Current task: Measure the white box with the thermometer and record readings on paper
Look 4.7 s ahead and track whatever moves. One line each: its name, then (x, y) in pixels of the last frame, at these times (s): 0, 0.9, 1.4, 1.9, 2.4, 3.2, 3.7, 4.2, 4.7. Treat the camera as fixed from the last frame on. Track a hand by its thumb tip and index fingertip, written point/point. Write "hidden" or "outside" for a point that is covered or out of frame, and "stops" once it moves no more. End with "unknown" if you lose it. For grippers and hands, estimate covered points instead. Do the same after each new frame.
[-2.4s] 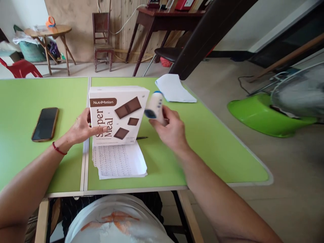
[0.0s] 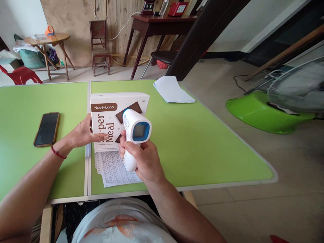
white Super Meal box: (117, 122) (105, 108) stops
white and blue infrared thermometer: (134, 138) (140, 124) (143, 126) stops
black pen: (141, 140) (141, 140) (133, 143) (169, 135) (161, 144) (158, 147) stops
left hand: (109, 139)/(106, 122) (100, 124)/(90, 107) (99, 122)/(78, 100) (131, 168)/(128, 155) (129, 168)/(127, 157) stops
right hand: (121, 142)/(122, 136) (138, 129)/(138, 121) (139, 140)/(138, 140) (146, 135)/(147, 134) (138, 143)/(142, 147) stops

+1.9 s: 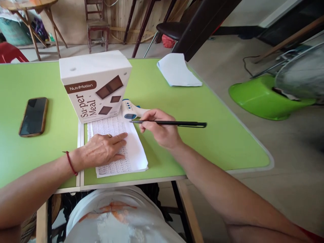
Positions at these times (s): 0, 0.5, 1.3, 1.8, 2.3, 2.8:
black pen: (168, 123) (158, 133) (154, 135) stops
right hand: (142, 122)/(143, 122) (134, 132)/(137, 136) stops

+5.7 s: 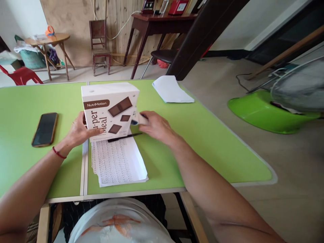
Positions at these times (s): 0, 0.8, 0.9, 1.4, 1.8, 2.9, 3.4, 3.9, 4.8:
white Super Meal box: hidden (112, 122) (112, 122) (112, 121) (113, 121) (99, 110) (98, 108) stops
white and blue infrared thermometer: (139, 119) (128, 136) (128, 136) (128, 136) (128, 137) (136, 124) (135, 124) (139, 124) (139, 124)
black pen: (125, 137) (125, 137) (125, 137) (125, 137) (125, 137) (125, 137) (125, 137) (127, 141) (139, 144)
right hand: (140, 125)/(138, 117) (122, 142)/(121, 140) (121, 142)/(120, 141) (120, 143)/(118, 142) (119, 144)/(118, 144) (137, 133)/(134, 117) (139, 129)/(134, 120) (141, 138)/(139, 143) (153, 142)/(150, 144)

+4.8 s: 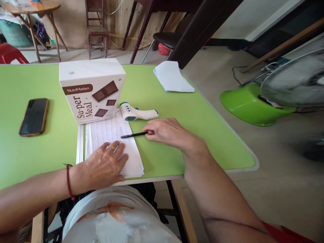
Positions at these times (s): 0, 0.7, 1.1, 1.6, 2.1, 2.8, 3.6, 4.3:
black pen: (138, 134) (153, 127) (151, 134) (150, 135) (151, 135) (152, 134) stops
left hand: (123, 178)/(124, 157) (127, 164)/(122, 153) (121, 162)/(121, 149) stops
right hand: (150, 132)/(146, 134) (131, 131)/(133, 130) (131, 132)/(133, 137) (131, 133)/(133, 137) (131, 133)/(134, 136) stops

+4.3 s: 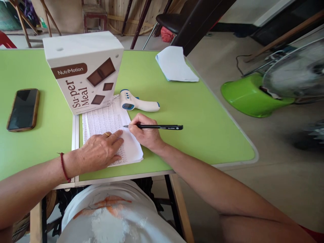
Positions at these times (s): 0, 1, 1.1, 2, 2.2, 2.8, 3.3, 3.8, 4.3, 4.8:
white Super Meal box: (85, 74) (85, 80) (85, 81) (103, 100) (105, 101) (106, 100) (106, 100) (106, 101) (103, 97) (91, 81)
white and blue infrared thermometer: (139, 103) (139, 103) (135, 103) (145, 116) (133, 119) (124, 117) (125, 118) (124, 119) (141, 113) (134, 104)
black pen: (153, 127) (109, 141) stops
right hand: (132, 125)/(135, 129) (138, 118)/(129, 113) (138, 113)/(132, 102) (127, 132)/(120, 121) (119, 132)/(118, 126) (114, 126)/(113, 124) (114, 129)/(112, 125) (113, 129)/(113, 125) (125, 128)/(126, 123) (134, 113)/(130, 100)

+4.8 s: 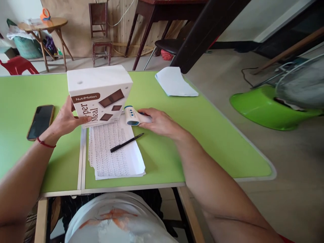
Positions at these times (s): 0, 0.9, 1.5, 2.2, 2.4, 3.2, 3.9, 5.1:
black pen: (127, 142) (128, 138) (156, 138) (150, 142) (149, 142) (150, 142) (152, 142) (154, 140)
left hand: (94, 119)/(87, 102) (126, 161)/(120, 161) (121, 162)/(121, 159) (120, 161)/(121, 159) (119, 161)/(121, 158) (121, 161)/(121, 159) (124, 163)/(122, 158) (123, 163)/(122, 158)
right hand: (139, 125)/(135, 114) (142, 136)/(140, 139) (134, 141)/(136, 140) (133, 141)/(136, 146) (133, 141)/(136, 146) (134, 141)/(137, 146) (134, 141)/(138, 146) (136, 140)/(139, 144)

